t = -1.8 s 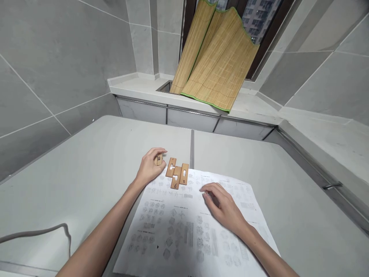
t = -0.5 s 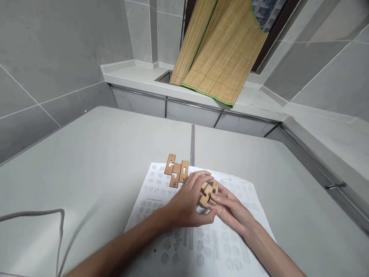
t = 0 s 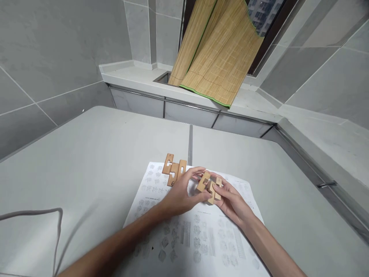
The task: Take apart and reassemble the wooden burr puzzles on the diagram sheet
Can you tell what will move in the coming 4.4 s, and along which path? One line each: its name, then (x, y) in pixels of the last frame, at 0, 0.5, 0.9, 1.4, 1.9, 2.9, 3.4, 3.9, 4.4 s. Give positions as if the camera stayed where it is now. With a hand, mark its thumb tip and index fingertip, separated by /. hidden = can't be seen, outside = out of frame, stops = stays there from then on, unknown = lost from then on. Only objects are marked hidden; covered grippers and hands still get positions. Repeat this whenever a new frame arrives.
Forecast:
small pale wooden burr puzzle: (211, 188) (214, 189) (220, 189) (206, 187) (205, 189) (216, 191) (211, 196) stops
left hand: (210, 197)/(205, 171) (182, 158)/(196, 185) (195, 166)/(199, 189) (205, 184)/(203, 188) (209, 184)/(201, 189) (204, 179)/(201, 188) (204, 182)/(207, 192) (209, 189)/(212, 199) (211, 197)/(214, 201)
right hand: (213, 184)/(208, 174) (214, 181)/(210, 176) (221, 178)/(213, 175) (209, 186)/(205, 178) (222, 176)/(214, 177) (229, 179)/(222, 183) (219, 185)/(222, 195) (212, 190)/(217, 197) (212, 186)/(215, 195)

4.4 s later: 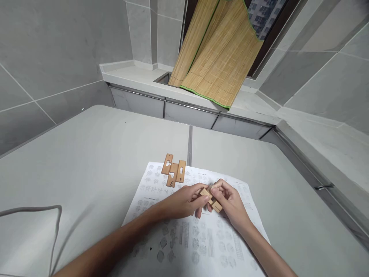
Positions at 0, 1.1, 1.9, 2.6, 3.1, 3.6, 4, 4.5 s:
small pale wooden burr puzzle: (210, 199) (205, 186) (204, 186) (204, 189) (203, 190) (203, 190) (204, 191) (205, 193)
left hand: (211, 198)/(214, 202) (200, 175)/(203, 171) (210, 197)/(207, 176) (212, 206)/(207, 182) (212, 209)/(208, 187) (212, 210)/(209, 182) (212, 209)/(210, 185) (211, 211)/(214, 185)
right hand: (212, 186)/(214, 196) (211, 185)/(210, 179) (212, 188)/(208, 183) (215, 192)/(209, 185) (213, 193)/(205, 188) (214, 193)/(207, 187) (217, 188)/(210, 182) (212, 189)/(210, 197)

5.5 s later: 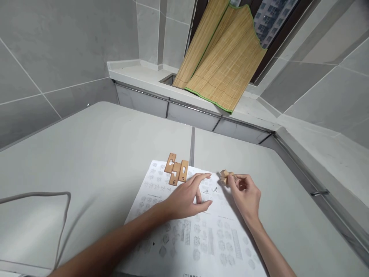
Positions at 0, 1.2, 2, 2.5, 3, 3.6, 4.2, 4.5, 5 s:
small pale wooden burr puzzle: (226, 178) (235, 181) (239, 180) stops
flat notched wooden piece: (170, 162) hidden (197, 172) (196, 172) (193, 174) stops
flat notched wooden piece marked 3: (175, 174) (178, 167) (183, 181) (187, 190) (189, 191) (196, 194) (210, 181) (211, 186) (207, 189)
flat wooden piece with closed slot: (183, 171) (184, 170) (203, 184) (204, 185) (206, 184) (211, 180) (225, 176) (225, 182) (220, 184)
left hand: (212, 205)/(212, 178) (184, 168)/(180, 158) (197, 180)/(202, 171) (188, 171)/(183, 175) (193, 175)/(189, 179) (197, 196)/(194, 193) (209, 183)/(202, 191) (211, 183)/(204, 194) (209, 186)/(212, 197)
right hand: (230, 176)/(233, 182) (241, 176)/(239, 179) (209, 192)/(207, 183) (202, 195)/(206, 176) (204, 193)/(209, 175) (208, 189)/(217, 174) (237, 181)/(224, 172) (239, 191)/(220, 176) (230, 198)/(217, 177)

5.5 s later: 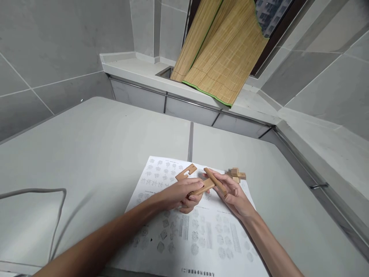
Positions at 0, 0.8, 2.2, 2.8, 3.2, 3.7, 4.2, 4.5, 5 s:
flat notched wooden piece: (186, 172) (186, 172) (186, 172) (192, 169) (189, 170) (193, 159) (201, 171) stops
flat notched wooden piece marked 3: (204, 187) (203, 188) (210, 183) (212, 177) (215, 174) (211, 170) (219, 177) (216, 180) (210, 179)
flat wooden piece with closed slot: (216, 182) (212, 186) (208, 184) (215, 177) (219, 174) (213, 174) (210, 176) stops
left hand: (206, 183)/(204, 194) (206, 184)/(206, 194) (208, 183)/(200, 191) (195, 171)/(191, 167) (188, 174)/(180, 174) (190, 158)/(190, 171) (201, 168)/(209, 175) (203, 169)/(208, 178) (201, 169)/(207, 178)
right hand: (225, 198)/(214, 175) (221, 205)/(209, 171) (224, 184)/(212, 175) (223, 176)/(224, 182) (225, 175)/(226, 181) (220, 177)/(221, 179) (213, 181)/(215, 182) (210, 183)/(211, 183) (210, 184)/(212, 184)

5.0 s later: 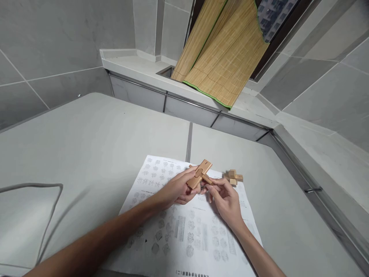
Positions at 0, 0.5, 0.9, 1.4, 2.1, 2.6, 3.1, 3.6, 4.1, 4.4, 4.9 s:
flat notched wooden piece: (199, 174) (203, 176) (204, 178) (207, 177) (206, 176) (206, 175) (205, 173) (206, 175) (208, 176) (204, 177) (203, 177)
flat notched wooden piece marked 3: (208, 180) (197, 172) (198, 172) (199, 171) (198, 170) (198, 169) (198, 169) (199, 168) (202, 169) (198, 172) (195, 174)
left hand: (199, 170)/(205, 179) (199, 173)/(193, 162) (202, 175)/(200, 165) (201, 181)/(198, 158) (202, 178)/(196, 161) (201, 178)/(196, 163) (198, 177)/(197, 164) (195, 177)/(196, 165) (206, 187)/(192, 157) (211, 190)/(209, 175) (206, 190)/(197, 164)
right hand: (208, 186)/(209, 185) (209, 185)/(211, 186) (208, 187)/(210, 187) (208, 186)/(205, 184) (210, 186)/(210, 189) (210, 186)/(211, 191) (210, 186)/(210, 191) (206, 188)/(208, 193) (215, 182)/(214, 190) (212, 185)/(213, 192) (210, 187)/(212, 194)

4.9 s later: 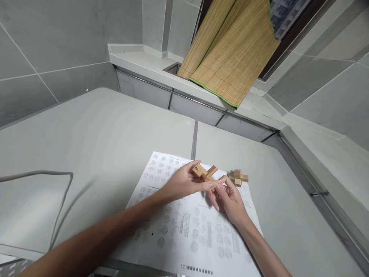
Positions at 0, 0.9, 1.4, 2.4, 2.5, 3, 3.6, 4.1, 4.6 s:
flat notched wooden piece: (209, 174) (222, 169) stops
flat notched wooden piece marked 3: (201, 171) (220, 167) stops
flat wooden piece with closed slot: (207, 177) (222, 170) stops
left hand: (212, 186)/(203, 161) (208, 179)/(204, 164) (208, 179)/(205, 169) (200, 188)/(203, 193) (201, 188)/(204, 193) (201, 190)/(200, 195) stops
right hand: (216, 184)/(218, 191) (228, 174)/(231, 181) (227, 174)/(231, 174) (206, 191)/(203, 192) stops

